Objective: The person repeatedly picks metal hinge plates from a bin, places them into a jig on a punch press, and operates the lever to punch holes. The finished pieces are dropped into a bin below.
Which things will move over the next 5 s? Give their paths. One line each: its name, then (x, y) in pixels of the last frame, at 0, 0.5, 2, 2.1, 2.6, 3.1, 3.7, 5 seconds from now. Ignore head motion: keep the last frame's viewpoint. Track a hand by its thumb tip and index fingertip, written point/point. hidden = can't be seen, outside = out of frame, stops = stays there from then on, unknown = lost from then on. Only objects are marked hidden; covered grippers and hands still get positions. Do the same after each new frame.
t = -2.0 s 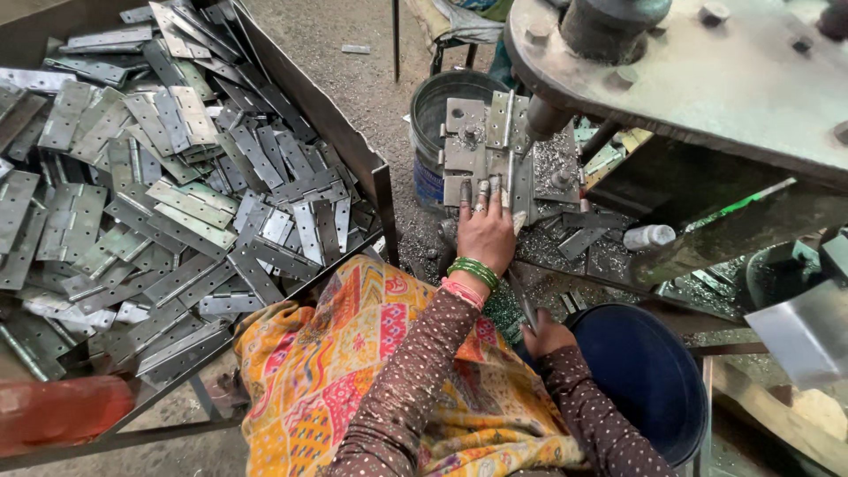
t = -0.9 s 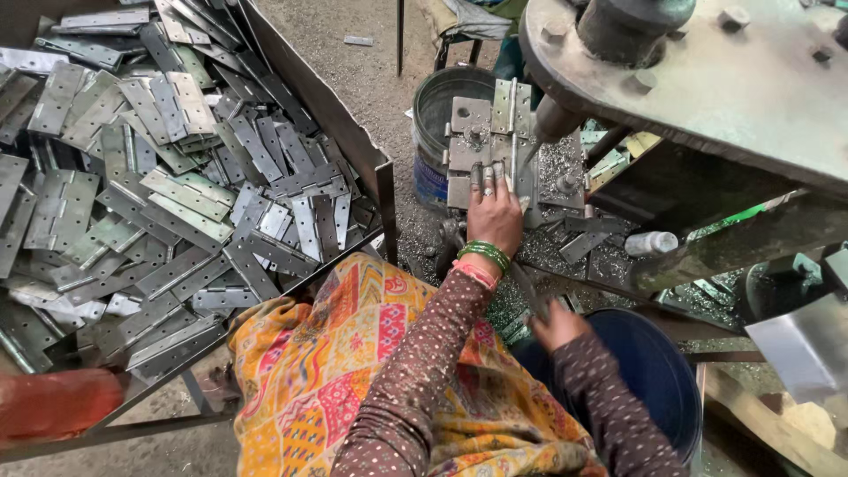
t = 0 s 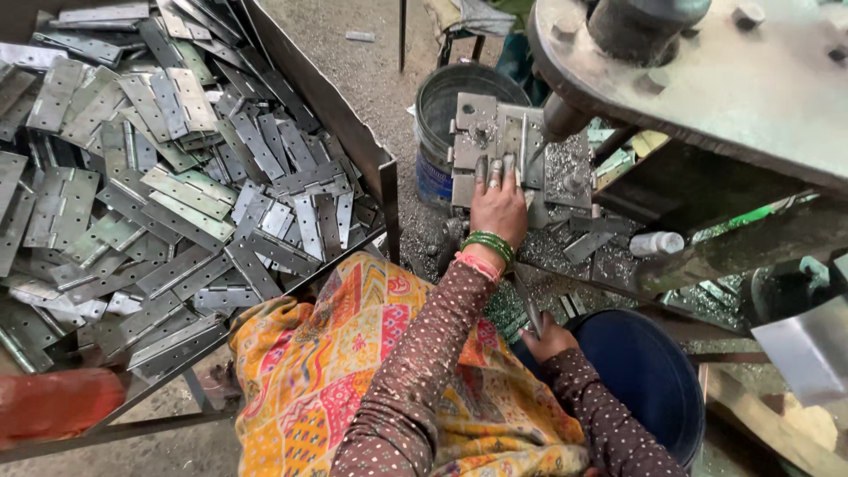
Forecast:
metal press lever: (523, 295) (519, 300) (540, 282) (539, 281) (533, 277) (521, 292) stops
steel hinge plate: (522, 143) (518, 130) (524, 186) (523, 177) (523, 177) (518, 175) (508, 158) (520, 147)
left hand: (515, 197)/(512, 180) (510, 174)/(509, 169) (525, 219)/(518, 191) (525, 209)/(519, 186) (520, 211)/(514, 190) (514, 218)/(511, 200) (520, 201)/(507, 184) (518, 205)/(515, 192)
right hand: (522, 331)/(542, 320) (515, 325)/(537, 319) (561, 287)/(576, 278) (555, 293)/(572, 284) (531, 306)/(557, 300) (523, 322)/(544, 308) (519, 320)/(540, 313) (528, 324)/(549, 315)

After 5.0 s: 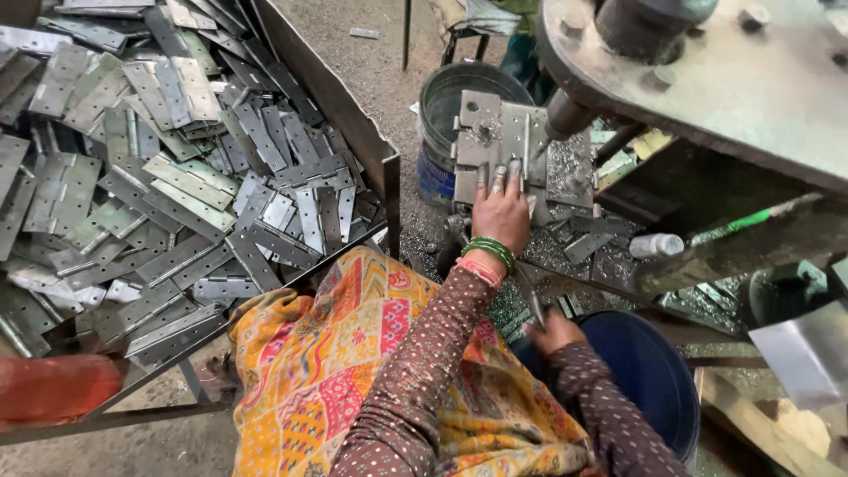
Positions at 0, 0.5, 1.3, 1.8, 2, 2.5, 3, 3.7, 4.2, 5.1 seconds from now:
metal press lever: (526, 289) (538, 293) (523, 265) (525, 268) (535, 277) (527, 288) (531, 270) (528, 286) (535, 280) (539, 281)
steel hinge plate: (526, 144) (537, 124) (524, 130) (524, 130) (524, 130) (529, 115) (523, 99) hidden hidden hidden
steel hinge plate: (318, 219) (318, 219) (319, 204) (414, 188) (512, 212) (529, 173) (525, 156) (524, 141) (526, 132) (540, 225)
left hand: (522, 202)/(519, 189) (527, 187)/(524, 180) (335, 209)/(327, 194) (406, 216)/(414, 187) (520, 239)/(526, 209) (516, 219)/(516, 206) (520, 202)/(514, 189) (520, 193)/(516, 182) (518, 179)/(519, 171) (531, 240)/(531, 225)
right hand: (528, 321)/(549, 313) (529, 330)/(547, 319) (534, 311)/(557, 306) (527, 311)/(552, 310) (529, 309)/(554, 307) (526, 318)/(545, 308) (534, 306)/(557, 300) (526, 316)/(548, 312) (531, 318)/(556, 314) (570, 276)/(591, 267)

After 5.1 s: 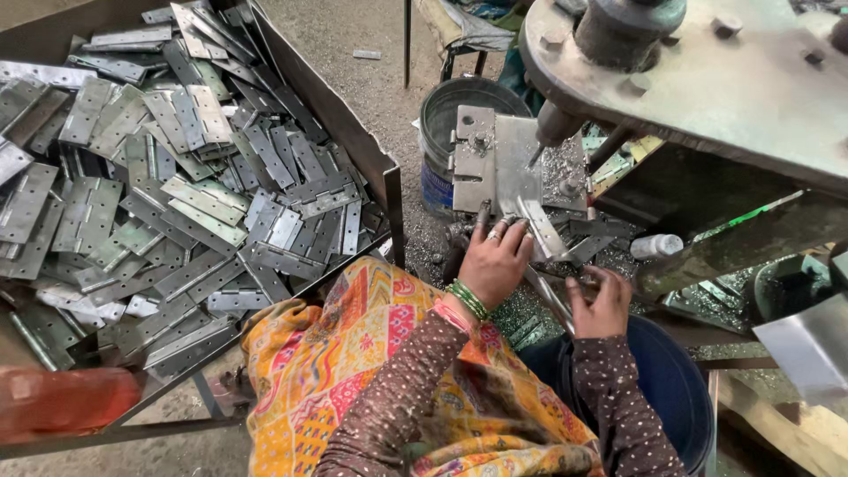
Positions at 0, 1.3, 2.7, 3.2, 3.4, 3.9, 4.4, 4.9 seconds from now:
metal press lever: (539, 286) (528, 303) (527, 292) (532, 308) (533, 303) (529, 269) (529, 272) (528, 277)
steel hinge plate: (533, 231) (520, 188) (521, 146) stops
steel hinge plate: (284, 262) (284, 262) (284, 262) (284, 262) (284, 262) (291, 267) (307, 267) (362, 194)
left hand: (527, 246)/(526, 231) (517, 218)/(511, 195) (516, 207)/(512, 191) (517, 191)/(513, 185) (483, 200)/(478, 186) (293, 261)/(303, 246) (302, 255)/(302, 247) (350, 201)/(348, 188)
right hand: (569, 280)/(590, 270) (524, 326)/(546, 320) (528, 330)/(547, 316) (529, 336)/(552, 323) (531, 333)/(546, 323) (549, 319)/(574, 315) (547, 321)/(572, 306) (532, 320)/(557, 316)

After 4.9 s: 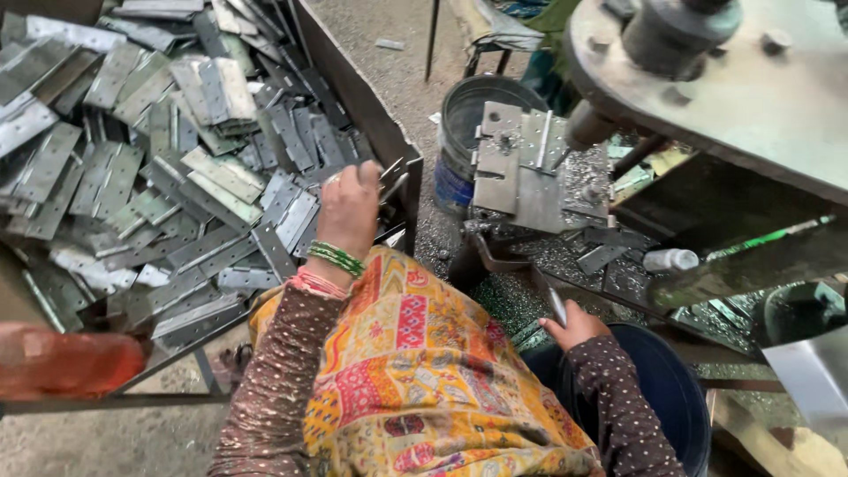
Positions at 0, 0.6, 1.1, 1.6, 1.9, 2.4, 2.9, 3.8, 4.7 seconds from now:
metal press lever: (539, 277) (549, 287) (536, 304) (535, 305) (545, 283) (538, 298) (537, 300) (558, 284) (539, 300)
steel hinge plate: (543, 140) (546, 142) (540, 128) (538, 112) hidden hidden hidden hidden hidden
steel hinge plate: (386, 183) (543, 203) (537, 186) (536, 165) (540, 161) (541, 152) (544, 131) (521, 186) (543, 183)
left hand: (371, 189)/(370, 176) (536, 236)/(531, 217) (533, 215)/(529, 199) (537, 203)/(530, 183) (535, 208)/(537, 197) (533, 202)/(534, 184) (534, 174)/(532, 166) (573, 192)/(567, 183) (540, 220)/(531, 196)
right hand: (541, 320)/(565, 317) (543, 320)/(570, 312) (529, 333)/(548, 324) (535, 332)/(553, 325) (542, 314)/(566, 309) (535, 329)/(558, 324) (531, 334)/(554, 322) (585, 284)/(607, 276) (531, 326)/(554, 316)

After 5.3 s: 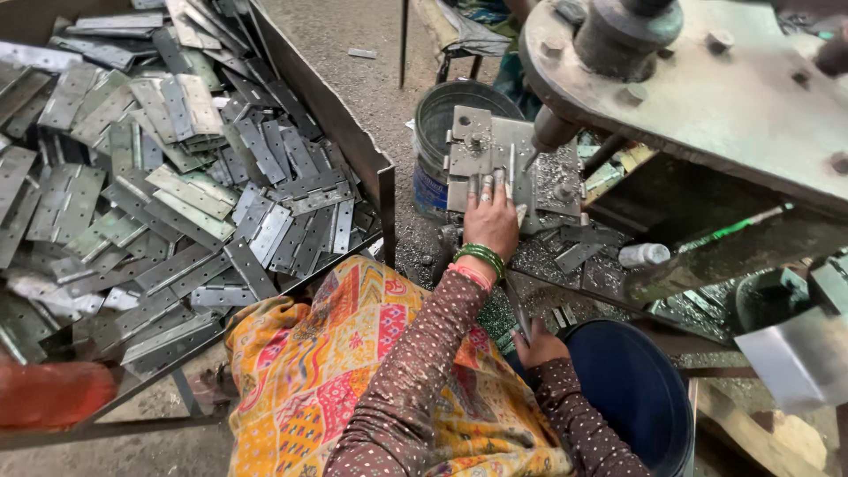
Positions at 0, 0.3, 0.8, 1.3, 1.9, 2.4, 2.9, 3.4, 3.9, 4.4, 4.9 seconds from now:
metal press lever: (517, 307) (530, 283) (520, 295) (521, 305) (513, 268) (516, 270) (521, 271) (535, 280) (528, 294) (539, 282) (534, 278)
steel hinge plate: (510, 171) (519, 160) (519, 148) (517, 140) (519, 143) (519, 143) (519, 143) (524, 136) (530, 120) stops
steel hinge plate: (317, 193) (317, 193) (317, 193) (317, 193) (319, 184) (320, 180) (448, 143) (523, 191) (527, 178) stops
left hand: (511, 209)/(504, 189) (511, 210)/(510, 195) (511, 209)/(510, 197) (515, 182)/(509, 160) (327, 198)/(321, 172) (329, 183)/(329, 173) (442, 161)/(433, 143) (518, 221)/(514, 197) (525, 203)/(520, 182) (521, 218)/(515, 181) (556, 309)/(557, 284)
right hand: (516, 333)/(537, 317) (528, 315)/(552, 306) (521, 327)/(544, 315) (517, 341)/(539, 325) (535, 316)/(561, 296) (538, 321)/(561, 305) (527, 317)/(554, 305) (531, 315)/(558, 307) (525, 327)/(543, 317) (535, 309)/(560, 303) (568, 294)/(561, 287)

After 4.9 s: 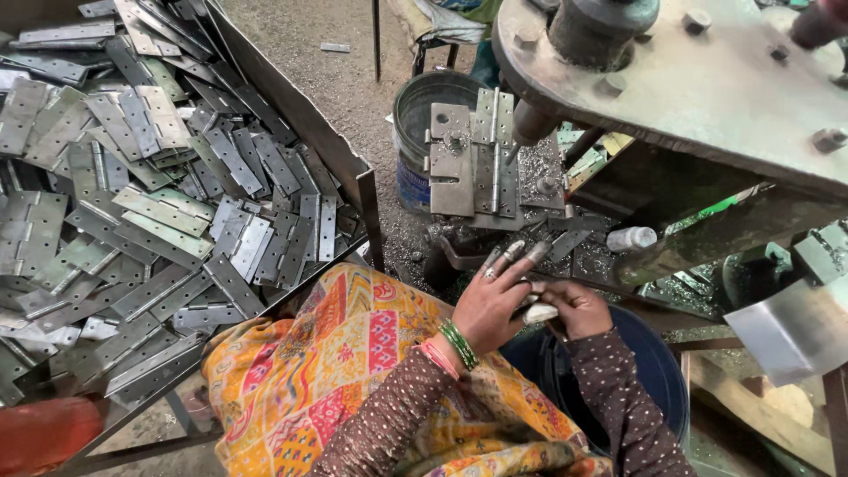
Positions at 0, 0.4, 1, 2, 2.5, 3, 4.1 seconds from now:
metal press lever: (510, 281) (526, 284) (509, 299) (516, 280) (517, 283) (534, 298) (532, 290)
steel hinge plate: (496, 179) (494, 171) (493, 160) (491, 135) (492, 140) (522, 243) (497, 195)
left hand: (534, 311)/(533, 286) (494, 211)/(489, 194) (494, 202)/(488, 190) (486, 174)/(488, 169) (488, 175)/(487, 177) (507, 248)/(506, 237) (496, 234)/(487, 205)
right hand: (548, 292)/(540, 284) (551, 275)/(549, 262) (508, 322)/(529, 309) (513, 321)/(538, 309) (519, 310)/(544, 302) (562, 281)/(582, 268) (559, 280)/(570, 273)

